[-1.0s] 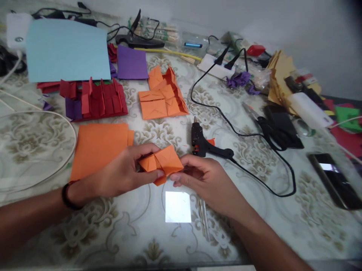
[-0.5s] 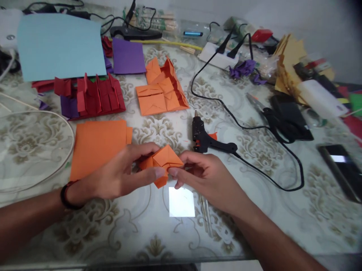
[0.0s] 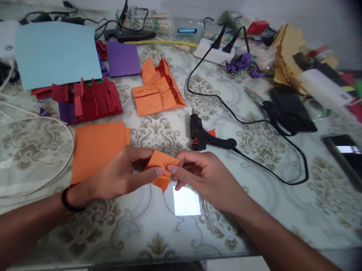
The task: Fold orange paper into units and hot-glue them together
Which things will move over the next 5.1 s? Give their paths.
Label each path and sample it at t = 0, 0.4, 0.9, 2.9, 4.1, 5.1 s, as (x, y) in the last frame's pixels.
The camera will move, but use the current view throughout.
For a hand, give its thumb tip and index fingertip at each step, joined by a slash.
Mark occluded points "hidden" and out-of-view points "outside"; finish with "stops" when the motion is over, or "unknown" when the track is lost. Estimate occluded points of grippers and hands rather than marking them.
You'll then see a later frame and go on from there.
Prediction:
small folded orange paper unit: (161, 167) (159, 170) (157, 174) (160, 170) (166, 179) (156, 167)
left hand: (163, 168)/(151, 177) (163, 169)/(148, 177) (161, 170)/(150, 178) (163, 163)/(156, 176) (171, 181)/(172, 159) (160, 153)/(153, 159)
right hand: (163, 170)/(175, 177) (162, 168)/(170, 176) (162, 170)/(171, 176) (162, 168)/(175, 176) (168, 169)/(177, 180) (215, 134)/(209, 122)

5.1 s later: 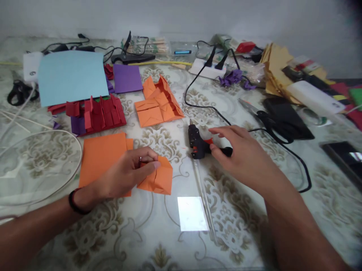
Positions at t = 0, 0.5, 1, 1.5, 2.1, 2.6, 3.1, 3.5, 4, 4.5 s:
small folded orange paper unit: (157, 175) (157, 174) (157, 173) (156, 173) (156, 174) (156, 175) (155, 172) (155, 169) (154, 166) (156, 166)
black hot glue gun: (200, 144) (215, 140) (209, 168) (204, 169) (203, 170) (206, 169) (210, 169) (212, 169) (211, 169) (205, 168)
left hand: (161, 162)/(155, 168) (158, 161)/(153, 167) (158, 160)/(153, 167) (158, 160)/(155, 166) (158, 161)/(159, 167) (157, 161)/(157, 166) (156, 159)/(156, 162) (154, 156)/(152, 158) (152, 153)/(151, 155) (155, 156)/(152, 155)
right hand: (212, 144)/(207, 132) (212, 151)/(209, 143) (186, 171)/(195, 179) (184, 170)/(193, 182) (184, 170)/(192, 182) (186, 171)/(192, 181) (189, 169)/(196, 180) (193, 171)/(200, 182) (192, 171)/(198, 180) (186, 171)/(196, 179)

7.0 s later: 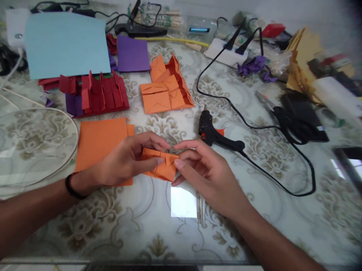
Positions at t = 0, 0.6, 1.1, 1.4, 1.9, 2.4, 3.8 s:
small folded orange paper unit: (160, 164) (162, 172) (163, 174) (162, 175) (162, 174) (163, 171) (159, 172)
left hand: (164, 162)/(169, 151) (168, 164)/(164, 174) (166, 172)/(155, 180) (165, 174)/(149, 179) (167, 166)/(152, 178) (168, 169)/(152, 176) (165, 167)/(158, 174)
right hand: (173, 161)/(172, 152) (167, 167)/(171, 175) (167, 167)/(171, 176) (167, 169)/(173, 181) (167, 170)/(172, 180) (167, 168)/(179, 183) (171, 165)/(170, 161)

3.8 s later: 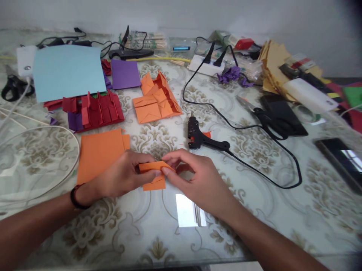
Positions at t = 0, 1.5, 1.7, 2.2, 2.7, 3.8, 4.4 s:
small folded orange paper unit: (154, 175) (162, 169) (163, 166) (164, 160) stops
black hot glue gun: (200, 136) (198, 137) (200, 136) (206, 157) (196, 162) (198, 161) (202, 158)
left hand: (159, 170)/(153, 177) (154, 157)/(154, 159) (154, 159)/(156, 153) (153, 160)/(154, 149) (153, 160)/(154, 152) (153, 160)/(157, 152) (153, 159)/(159, 149)
right hand: (164, 169)/(163, 165) (206, 146)/(200, 130) (204, 147)/(201, 133) (188, 161)/(196, 165) (186, 166)/(198, 172) (187, 165)/(199, 171) (187, 163)/(197, 169)

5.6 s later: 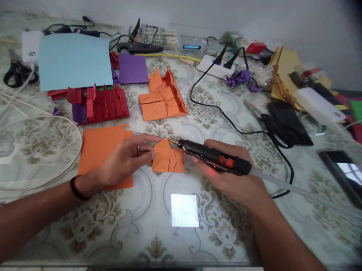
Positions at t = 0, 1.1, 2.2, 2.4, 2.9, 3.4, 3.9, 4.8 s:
small folded orange paper unit: (168, 157) (167, 157) (170, 170) (170, 170) (169, 170) (170, 168) (168, 173) (169, 176)
black hot glue gun: (213, 156) (216, 141) (204, 137) stops
left hand: (157, 154)/(163, 142) (156, 155)/(161, 143) (160, 162)/(169, 151) (160, 164)/(170, 153) (160, 163)/(169, 154) (160, 163)/(170, 152) (160, 160)/(168, 155) (160, 162)/(162, 158)
right hand: (194, 159)/(208, 168) (203, 146)/(209, 148) (178, 158)/(179, 161) (181, 157)/(182, 162) (197, 142)/(193, 150) (172, 161)/(174, 155) (175, 165)/(170, 162) (173, 165)/(168, 163)

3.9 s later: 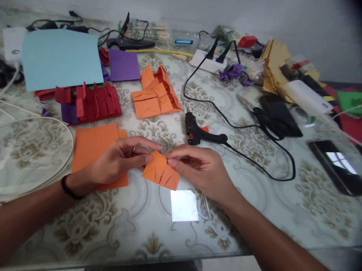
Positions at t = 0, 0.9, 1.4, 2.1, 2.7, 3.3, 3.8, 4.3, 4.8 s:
small folded orange paper unit: (161, 170) (163, 173) (160, 175) (158, 172) (153, 172) (155, 175) (152, 176) (150, 177) (153, 174)
left hand: (153, 158)/(161, 153) (153, 160)/(155, 156) (155, 161)/(154, 162) (157, 160)/(159, 151) (156, 171)/(145, 175) (158, 174)/(143, 178) (156, 176)/(143, 177) (156, 175)/(147, 179) (158, 169)/(149, 178)
right hand: (167, 162)/(163, 159) (166, 162)/(161, 160) (165, 165)/(158, 166) (158, 168)/(167, 171) (156, 170)/(167, 177) (157, 167)/(172, 177) (155, 168)/(167, 177) (155, 168)/(166, 177) (159, 158)/(167, 174)

